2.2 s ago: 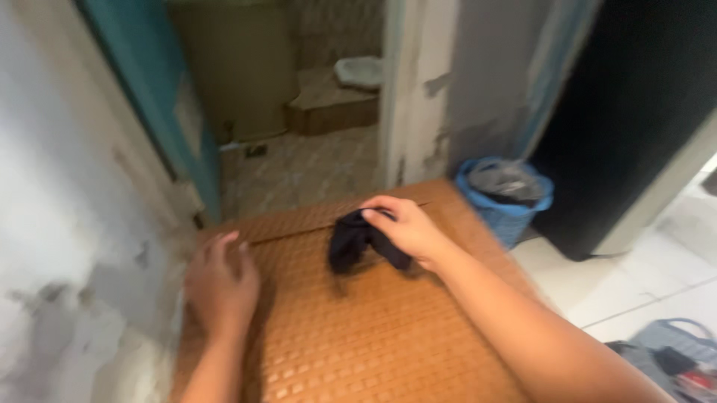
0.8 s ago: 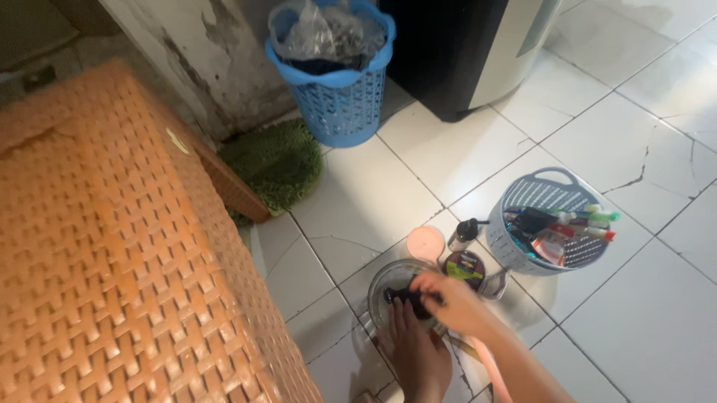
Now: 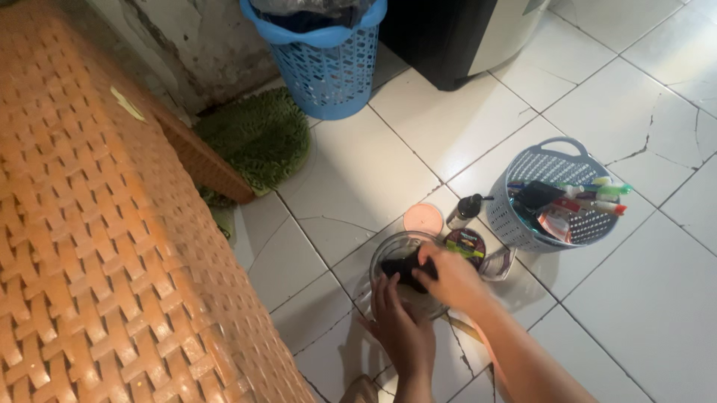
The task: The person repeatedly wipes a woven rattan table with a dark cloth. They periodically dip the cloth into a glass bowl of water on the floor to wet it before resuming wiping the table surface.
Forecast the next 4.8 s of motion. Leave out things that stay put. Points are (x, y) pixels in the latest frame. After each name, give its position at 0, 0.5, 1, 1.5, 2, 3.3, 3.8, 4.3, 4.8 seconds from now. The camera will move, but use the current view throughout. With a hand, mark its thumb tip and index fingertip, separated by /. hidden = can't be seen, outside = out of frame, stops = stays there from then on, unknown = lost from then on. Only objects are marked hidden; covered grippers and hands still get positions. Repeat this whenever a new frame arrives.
dark cloth: (408, 270) (403, 266) (402, 272) (416, 283) (445, 292) (443, 295) (482, 319) (472, 315) (471, 304)
left hand: (406, 304)/(395, 275) (409, 305)/(398, 279) (410, 298)/(400, 273) (421, 313)/(414, 289) (448, 334)/(437, 294) (449, 298)/(445, 302) (452, 313)/(463, 309) (445, 282)/(478, 293) (457, 297)/(461, 311)
right hand: (416, 274)/(426, 262) (407, 292)/(412, 280) (420, 281)/(406, 265) (426, 299)/(425, 286) (464, 307)/(454, 287) (453, 309)/(450, 294) (499, 307)/(498, 290) (477, 291)/(467, 290) (456, 296)/(457, 300)

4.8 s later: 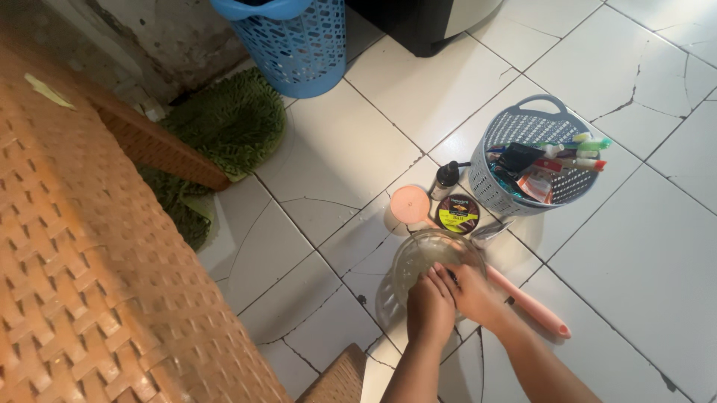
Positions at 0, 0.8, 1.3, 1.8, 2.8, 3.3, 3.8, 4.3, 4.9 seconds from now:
dark cloth: (450, 276) (452, 279) (442, 265) (450, 261) outside outside outside outside outside
left hand: (435, 270)/(441, 284) (425, 252)/(450, 284) (431, 256)/(444, 289) (464, 258)/(436, 232) outside outside outside outside outside
right hand: (434, 269)/(437, 273) (465, 271)/(462, 253) (452, 255)/(449, 258) (483, 280)/(473, 250) outside outside outside outside outside

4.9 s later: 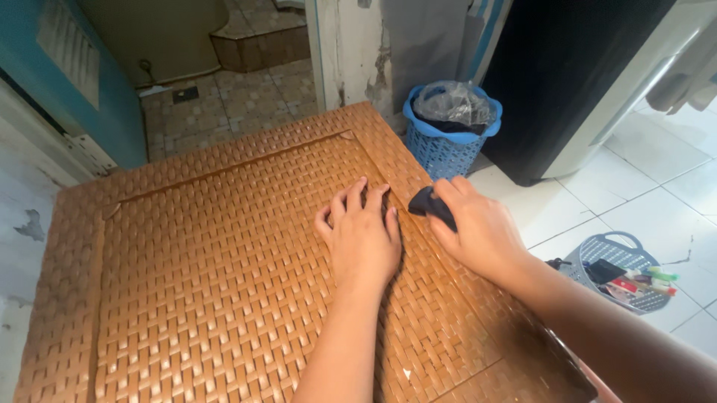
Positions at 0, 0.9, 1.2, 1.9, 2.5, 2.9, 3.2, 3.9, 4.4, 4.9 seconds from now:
dark cloth: (431, 206) (430, 215) (409, 186) (418, 199) (379, 138) (397, 165) (420, 203) (381, 146) (404, 175) (365, 127)
left hand: (391, 213)/(384, 188) (399, 217)/(385, 190) (401, 216)/(380, 187) (398, 216)/(372, 181) (401, 212)/(386, 185) (399, 213)/(382, 185) (398, 214)/(382, 186) (403, 214)/(377, 182) (401, 214)/(376, 179) (403, 211)/(372, 173)
right hand: (433, 219)/(437, 197) (425, 218)/(428, 204) (401, 190)/(407, 176) (418, 195)/(424, 188) (377, 137)/(384, 130) (394, 164)/(400, 156) (417, 203)/(422, 193) (379, 145)/(385, 137) (399, 176)/(404, 165) (361, 127)/(368, 119)

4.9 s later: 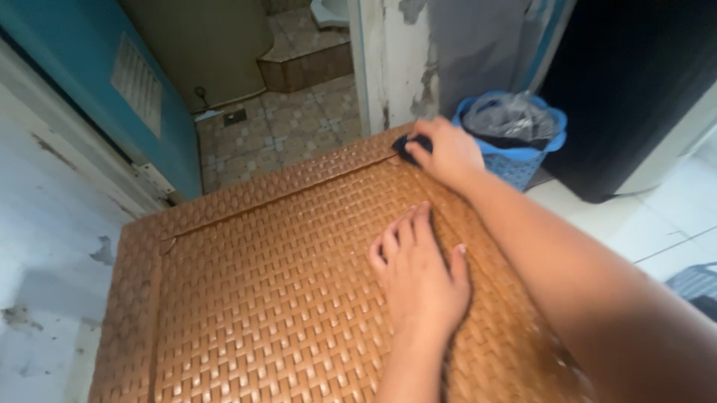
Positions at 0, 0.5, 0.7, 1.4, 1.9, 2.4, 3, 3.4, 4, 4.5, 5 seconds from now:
dark cloth: (411, 147) (468, 233) (429, 188) (445, 200) (436, 187) (432, 165) (446, 184) (427, 155) (439, 183) (421, 155) (445, 201)
right hand: (408, 147)/(414, 138) (464, 232)/(467, 219) (427, 185)/(432, 175) (443, 202)/(452, 190) (432, 186)/(439, 177) (433, 166)/(429, 151) (451, 182)/(447, 171) (430, 158)/(429, 147) (438, 183)/(441, 174) (421, 157)/(425, 148) (442, 199)/(441, 189)

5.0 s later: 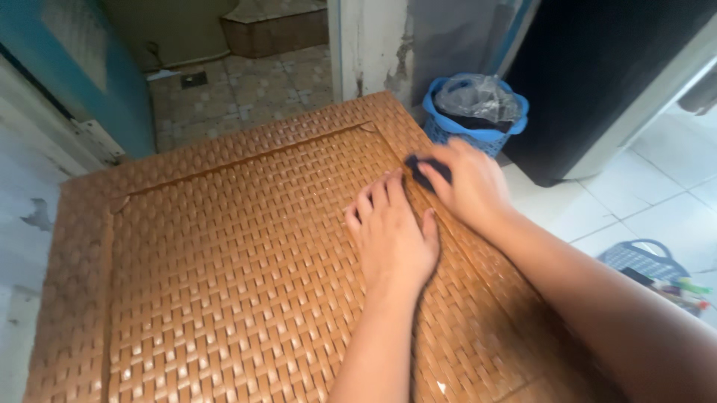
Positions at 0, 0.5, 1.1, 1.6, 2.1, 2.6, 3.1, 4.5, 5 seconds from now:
dark cloth: (426, 171) (398, 132) (419, 158) (416, 140) (445, 170) (416, 140) (442, 177) (589, 352) (545, 358)
left hand: (429, 213)/(395, 171) (434, 214)/(400, 172) (431, 210)/(405, 176) (432, 208)/(410, 178) (432, 209)/(409, 179) (430, 203)/(409, 173) (424, 198)/(404, 169) (583, 361)/(579, 355) (565, 388)/(544, 361)
right hand: (424, 169)/(422, 159) (397, 131)/(398, 123) (413, 157)/(413, 146) (414, 142)/(414, 131) (437, 169)/(437, 157) (413, 140)/(415, 132) (435, 173)/(437, 165) (597, 368)/(599, 358) (564, 383)/(551, 355)

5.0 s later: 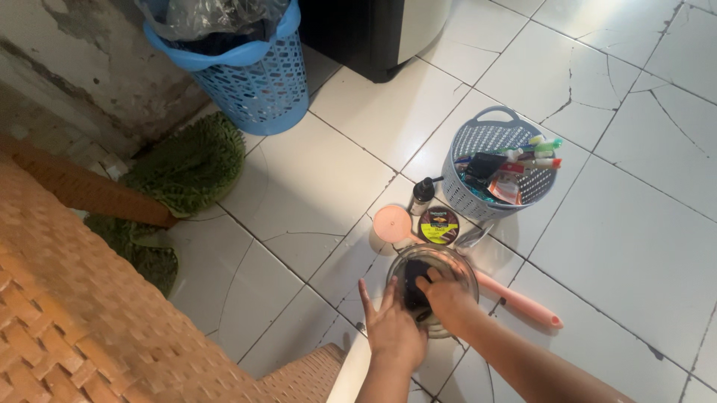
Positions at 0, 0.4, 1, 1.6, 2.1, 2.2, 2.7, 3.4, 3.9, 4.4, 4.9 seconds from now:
dark cloth: (417, 285) (416, 287) (403, 277) (424, 289) (414, 279) (408, 276) (402, 287) (407, 291) (418, 289) (430, 266) (490, 184)
left hand: (424, 328)/(404, 302) (422, 333)/(393, 285) (420, 329)/(387, 271) (400, 302)/(393, 276) (449, 284)/(397, 262) (433, 273)/(393, 259) (403, 280)/(413, 281) (418, 290)/(413, 278) (412, 300)/(408, 280) (429, 289)/(412, 245) outside
right hand: (440, 303)/(422, 280) (429, 294)/(426, 282) (417, 304)/(401, 291) (462, 292)/(453, 279) (421, 294)/(420, 260) (427, 283)/(427, 259) (441, 324)/(421, 299) (422, 288)/(404, 274) (431, 302)/(429, 302) (447, 293)/(431, 256) (540, 95)/(489, 96)

